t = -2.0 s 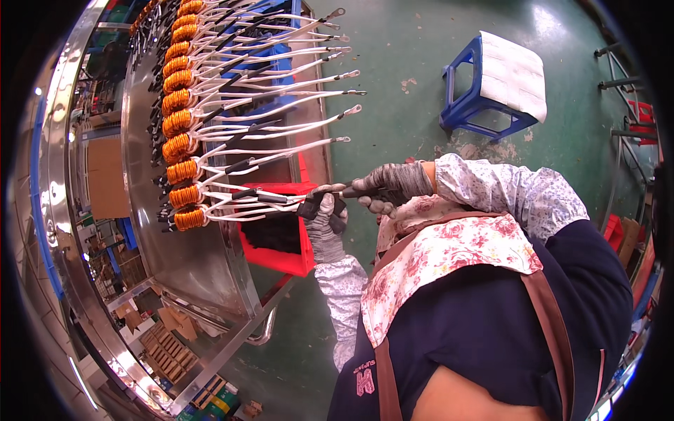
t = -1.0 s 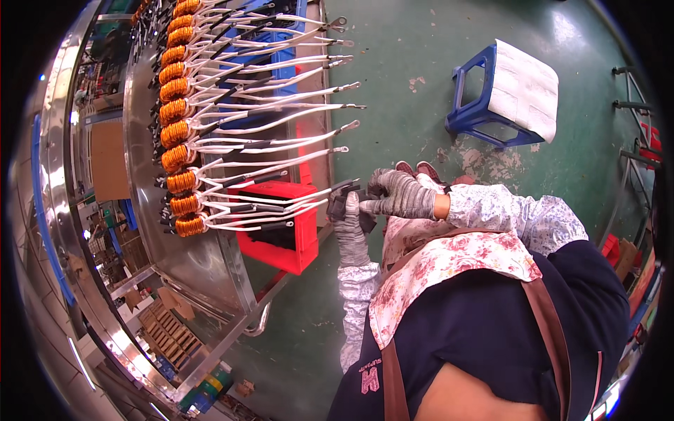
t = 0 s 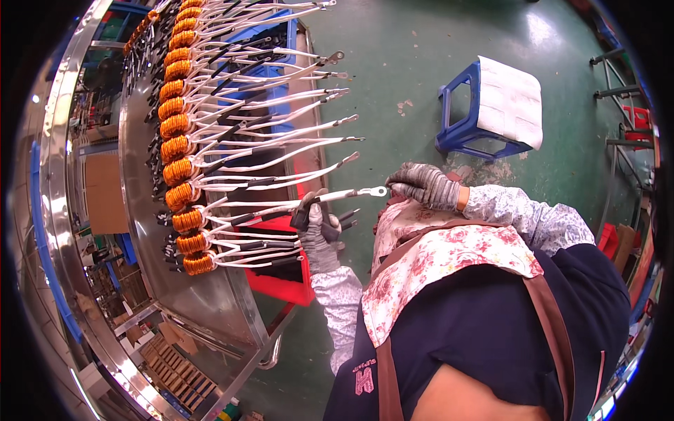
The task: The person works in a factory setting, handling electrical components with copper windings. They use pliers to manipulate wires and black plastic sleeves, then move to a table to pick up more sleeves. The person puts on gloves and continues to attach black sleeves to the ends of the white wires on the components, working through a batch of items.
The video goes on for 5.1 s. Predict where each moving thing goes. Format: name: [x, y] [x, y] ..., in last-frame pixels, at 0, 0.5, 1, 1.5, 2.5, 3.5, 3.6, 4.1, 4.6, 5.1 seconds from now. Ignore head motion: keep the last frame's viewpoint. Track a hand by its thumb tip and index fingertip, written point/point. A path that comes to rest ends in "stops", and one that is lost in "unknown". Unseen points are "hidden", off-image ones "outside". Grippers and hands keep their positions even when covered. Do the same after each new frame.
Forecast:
bunch of black sleeves: [305, 216] [301, 218] [306, 220] [308, 220] [331, 201] [365, 192] [363, 186] [350, 187] [334, 190] [313, 195]
black sleeve: [393, 189] [355, 195] [362, 200] [358, 201] [334, 187] stops
black sleeve: hidden hidden hidden hidden hidden hidden hidden hidden [363, 155] [382, 155]
left hand: [316, 205]/[313, 193] [310, 209]/[306, 194] [319, 209]/[317, 198] [321, 210]/[321, 198] [334, 192]/[330, 177] [356, 178]/[359, 163] [348, 173]/[355, 156] [363, 186]/[359, 170] [341, 185]/[338, 177] [310, 179]/[319, 170]
right hand: [398, 188]/[392, 182] [363, 203]/[358, 190] [353, 193]/[368, 208] [350, 195]/[362, 208] [344, 200]/[338, 186] [361, 169]/[355, 155] [369, 192]/[352, 173] [368, 185]/[353, 177] [372, 153]/[364, 165] [382, 154]/[381, 162]

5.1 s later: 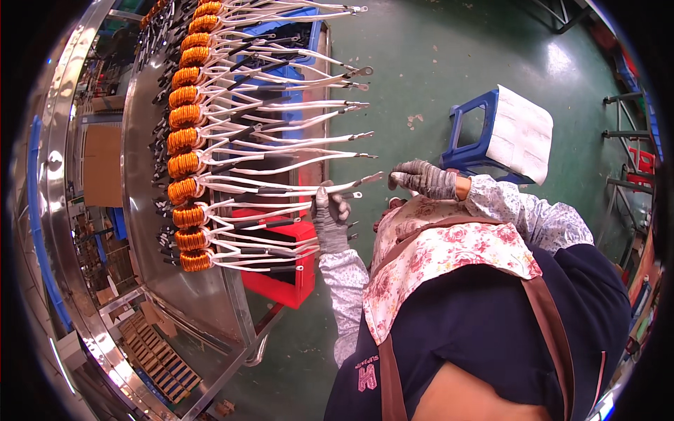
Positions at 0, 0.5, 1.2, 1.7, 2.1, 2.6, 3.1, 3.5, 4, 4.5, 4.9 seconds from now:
bunch of black sleeves: [319, 206] [319, 216] [317, 217] [315, 218] [315, 220] [315, 219] [315, 221] [317, 216] [315, 219] [333, 216] [361, 185]
black sleeve: [394, 178] [392, 188] [393, 191] [362, 198] [362, 205] [362, 202] [360, 203] [362, 198] [349, 200] [352, 182] hidden
left hand: [318, 191]/[329, 182] [318, 200]/[327, 191] [320, 201]/[328, 192] [319, 200]/[328, 191] [318, 204]/[328, 196] [318, 204]/[326, 195] [318, 204]/[326, 197] [318, 202]/[326, 193] [317, 204]/[327, 195] [349, 214]/[324, 196] [384, 182]/[361, 163]
right hand: [395, 177]/[391, 184] [392, 185]/[392, 199] [389, 187]/[390, 203] [357, 198]/[359, 204] [360, 196]/[374, 214] [359, 200]/[371, 212] [359, 205]/[370, 216] [353, 198]/[363, 205] [350, 193]/[348, 203] [357, 194]/[353, 181] [375, 172]/[371, 166]

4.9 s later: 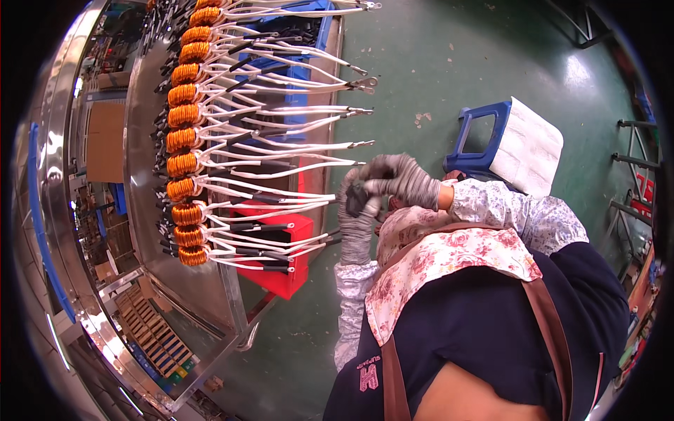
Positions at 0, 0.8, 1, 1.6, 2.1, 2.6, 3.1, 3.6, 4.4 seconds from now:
bunch of black sleeves: [356, 196] [317, 182] [320, 180] [318, 185] [319, 183] [319, 181] [322, 193] [348, 180] [313, 172]
black sleeve: hidden [389, 181] [395, 178] [375, 175] [371, 173] [362, 172] [357, 173] [355, 179] [351, 190]
left hand: [378, 195]/[357, 173] [322, 166]/[327, 160] [325, 161]/[331, 156] [327, 169]/[332, 162] [329, 167]/[334, 161] [327, 166]/[332, 159] [325, 194]/[329, 180] [364, 168]/[349, 150] [315, 155]/[327, 147]
right hand: [369, 188]/[366, 180] [392, 179]/[386, 182] [396, 177]/[390, 178] [369, 165]/[375, 186] [367, 170]/[370, 185] [357, 164]/[363, 178] [361, 171]/[359, 178] [363, 171]/[361, 161] [394, 150]/[393, 161]

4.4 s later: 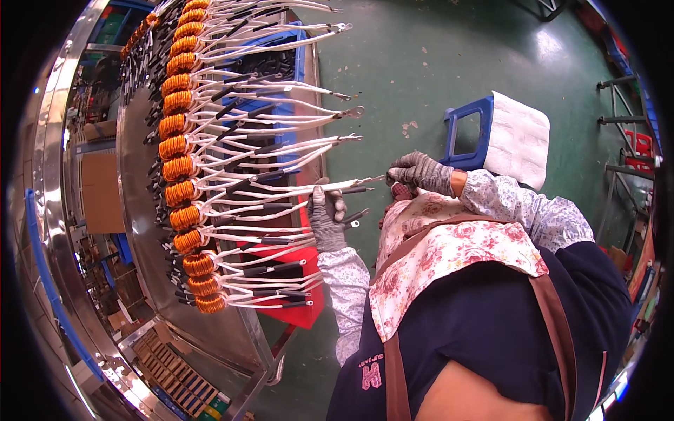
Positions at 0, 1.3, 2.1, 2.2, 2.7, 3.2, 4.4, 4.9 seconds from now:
bunch of black sleeves: [315, 205] [315, 214] [329, 224] [334, 218] [311, 183] [310, 197] [312, 195] [312, 192]
black sleeve: [393, 176] [349, 202] [349, 187] [355, 191] stops
black sleeve: hidden hidden hidden hidden [380, 142] [391, 161] [355, 163] [346, 160]
left hand: [314, 189]/[324, 178] [323, 200]/[334, 196] [340, 219]/[335, 204] [349, 208]/[335, 193] [307, 168]/[314, 170] [310, 183]/[316, 178] [313, 179]/[323, 172] [312, 178]/[324, 171]
right hand: [390, 171]/[390, 181] [343, 188]/[358, 213] [351, 193]/[353, 181] [349, 192]/[344, 176] [377, 142]/[376, 149] [390, 168]/[387, 174] [348, 176]/[358, 176] [347, 161]/[357, 178]

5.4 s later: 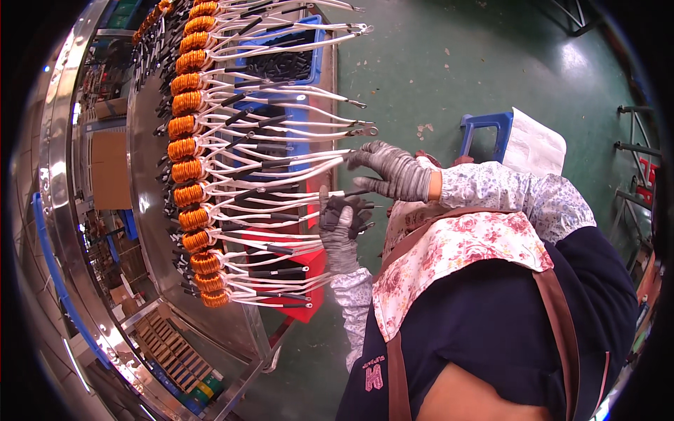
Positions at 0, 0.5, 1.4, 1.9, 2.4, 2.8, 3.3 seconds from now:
bunch of black sleeves: [336, 212] [331, 177] [312, 180] [310, 184] [310, 185] [309, 186] [333, 180]
black sleeve: hidden [389, 145] [385, 166] [357, 166] [351, 166] [343, 168] hidden
left hand: [348, 207]/[325, 188] [336, 163]/[341, 163] [316, 164]/[327, 158] [313, 171]/[324, 165] [315, 171]/[325, 167] [314, 171]/[325, 168] [316, 176]/[330, 156]
right hand: [358, 185]/[358, 169] [393, 136]/[386, 140] [391, 161]/[386, 171] [355, 156]/[359, 173] [346, 156]/[354, 173] [349, 158]/[361, 175] [356, 182]/[345, 160]

